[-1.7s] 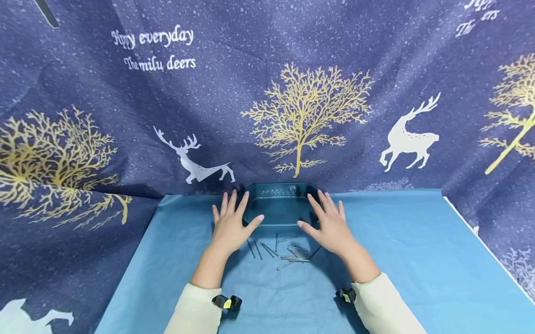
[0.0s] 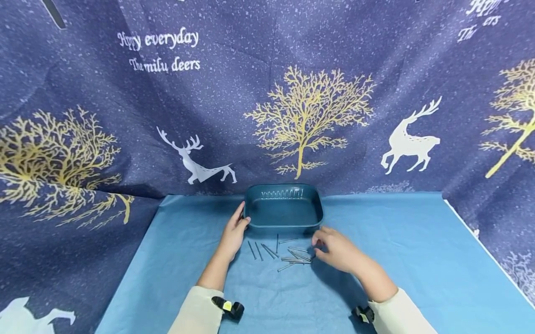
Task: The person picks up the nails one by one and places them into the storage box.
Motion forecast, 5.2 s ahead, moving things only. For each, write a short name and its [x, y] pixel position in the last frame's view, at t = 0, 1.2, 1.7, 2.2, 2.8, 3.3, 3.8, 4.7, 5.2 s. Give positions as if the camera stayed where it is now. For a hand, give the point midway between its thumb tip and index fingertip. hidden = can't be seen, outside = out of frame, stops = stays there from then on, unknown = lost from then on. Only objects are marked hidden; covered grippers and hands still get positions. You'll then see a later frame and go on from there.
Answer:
thin steel nail: [313, 256] [314, 253] [312, 249] [306, 233] [308, 216] [308, 210] [309, 207] [299, 217] [299, 217]
right hand: [314, 251] [319, 260] [317, 254] [310, 237] [310, 220] [310, 212] [311, 210] [307, 208] [305, 218]

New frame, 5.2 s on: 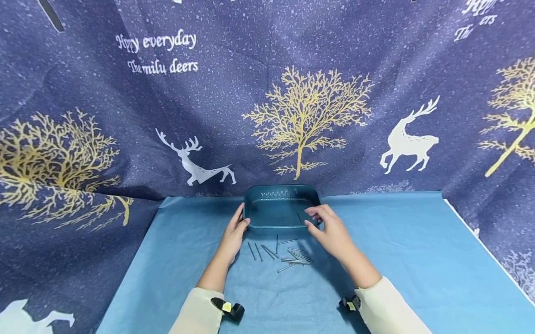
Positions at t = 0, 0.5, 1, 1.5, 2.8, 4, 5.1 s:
thin steel nail: hidden hidden hidden hidden [294, 253] [292, 222] hidden
right hand: [305, 218] [298, 233] [297, 246] [298, 255] [302, 257] [302, 227] [305, 210]

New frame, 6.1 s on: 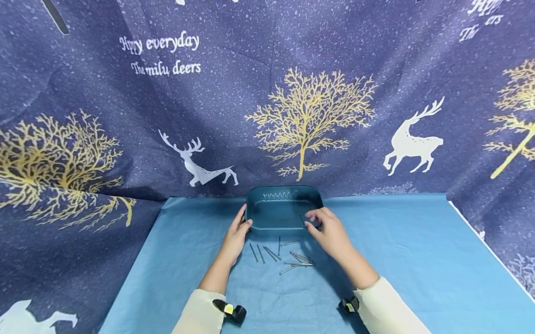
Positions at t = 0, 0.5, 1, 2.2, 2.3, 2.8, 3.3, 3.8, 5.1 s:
thin steel nail: [293, 263] [293, 263] [293, 263] [293, 263] [293, 263] [293, 263] [293, 263] [293, 263] [301, 219]
right hand: [305, 221] [301, 233] [299, 249] [302, 261] [302, 262] [303, 264] [303, 265] [302, 265] [309, 225]

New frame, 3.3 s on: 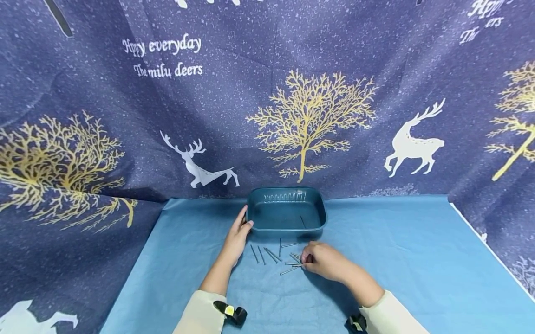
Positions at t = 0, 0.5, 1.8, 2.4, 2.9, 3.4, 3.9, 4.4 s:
thin steel nail: [294, 264] [294, 264] [302, 221] [306, 214] [302, 228] hidden hidden hidden
right hand: [304, 267] [303, 266] [310, 226] [314, 220] [312, 216] [311, 222] [308, 231] [303, 249]

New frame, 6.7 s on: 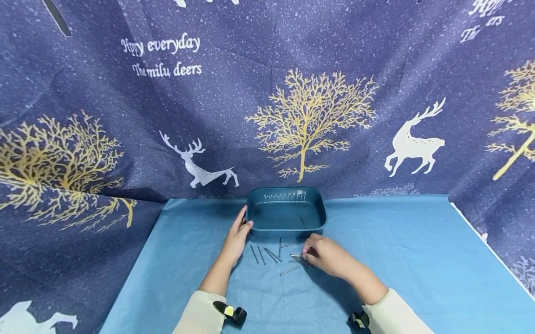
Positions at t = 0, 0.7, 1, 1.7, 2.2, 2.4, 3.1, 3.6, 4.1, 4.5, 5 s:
thin steel nail: [298, 255] [300, 230] [304, 219] [306, 213] [305, 219] hidden hidden hidden hidden hidden hidden
right hand: [304, 257] [306, 234] [309, 224] [311, 219] [311, 216] [310, 213] [310, 220] [311, 228] [308, 246] [307, 256] [307, 264]

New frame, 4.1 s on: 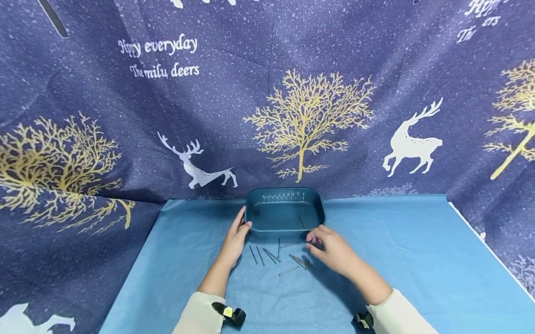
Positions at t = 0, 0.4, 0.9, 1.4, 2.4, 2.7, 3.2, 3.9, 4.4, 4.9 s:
thin steel nail: hidden [300, 261] [300, 261] [298, 261] [296, 264] [296, 265] [296, 265] [295, 244] [298, 229] [303, 216]
right hand: [307, 246] [306, 256] [305, 265] [305, 268] [305, 270] [306, 271] [306, 269] [305, 250] [305, 236] [310, 224]

